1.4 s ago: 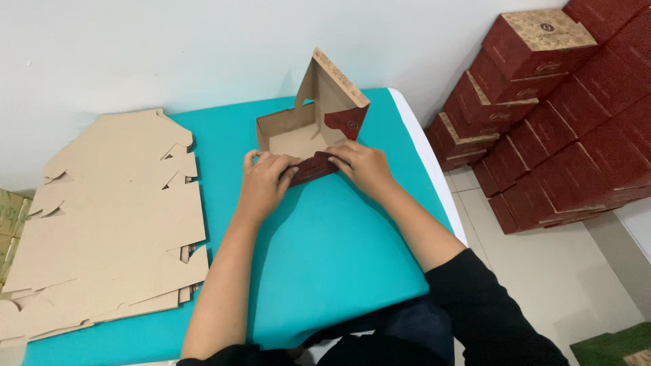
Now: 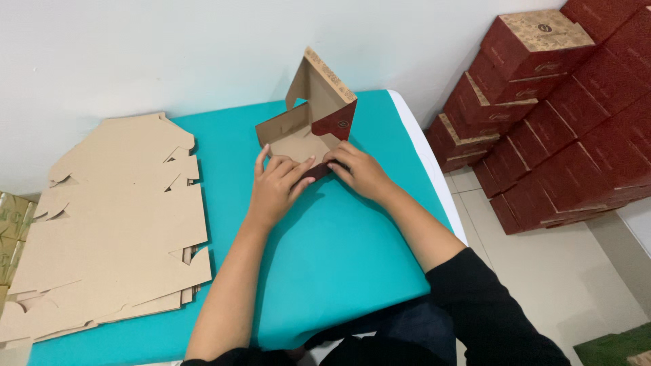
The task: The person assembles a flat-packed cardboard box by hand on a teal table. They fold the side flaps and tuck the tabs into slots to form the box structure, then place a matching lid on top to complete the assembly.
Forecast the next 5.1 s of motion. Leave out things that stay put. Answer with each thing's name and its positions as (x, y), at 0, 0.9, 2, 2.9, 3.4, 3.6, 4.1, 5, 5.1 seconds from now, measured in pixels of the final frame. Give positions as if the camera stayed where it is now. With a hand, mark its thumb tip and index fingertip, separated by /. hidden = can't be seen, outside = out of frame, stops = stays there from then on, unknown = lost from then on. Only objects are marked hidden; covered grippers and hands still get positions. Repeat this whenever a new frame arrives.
maroon cardboard box with patterned tan lid: (307, 127) (314, 170) (314, 175) (315, 176) (315, 171) (315, 165) (312, 161) stops
left hand: (313, 177)/(314, 160) (288, 178)/(268, 140) (284, 164)/(275, 142) (285, 176)/(269, 135) (282, 179)/(271, 138) (277, 163)/(273, 138) (276, 166)/(271, 140) (276, 182)/(273, 180) (273, 181)/(272, 179)
right hand: (329, 165)/(322, 161) (362, 141)/(354, 135) (347, 144)/(345, 132) (337, 165)/(343, 142) (342, 172)/(337, 139) (339, 169)/(336, 129) (338, 168)/(337, 130) (348, 165)/(348, 158) (348, 165)/(348, 158)

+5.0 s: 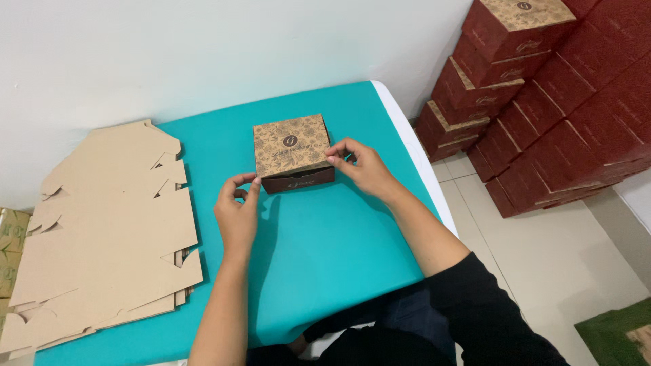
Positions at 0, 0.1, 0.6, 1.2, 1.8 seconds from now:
left hand: (257, 180)/(255, 178) (254, 179)/(253, 178) (253, 177)/(252, 174) (255, 176)/(257, 171) (258, 179)/(247, 158)

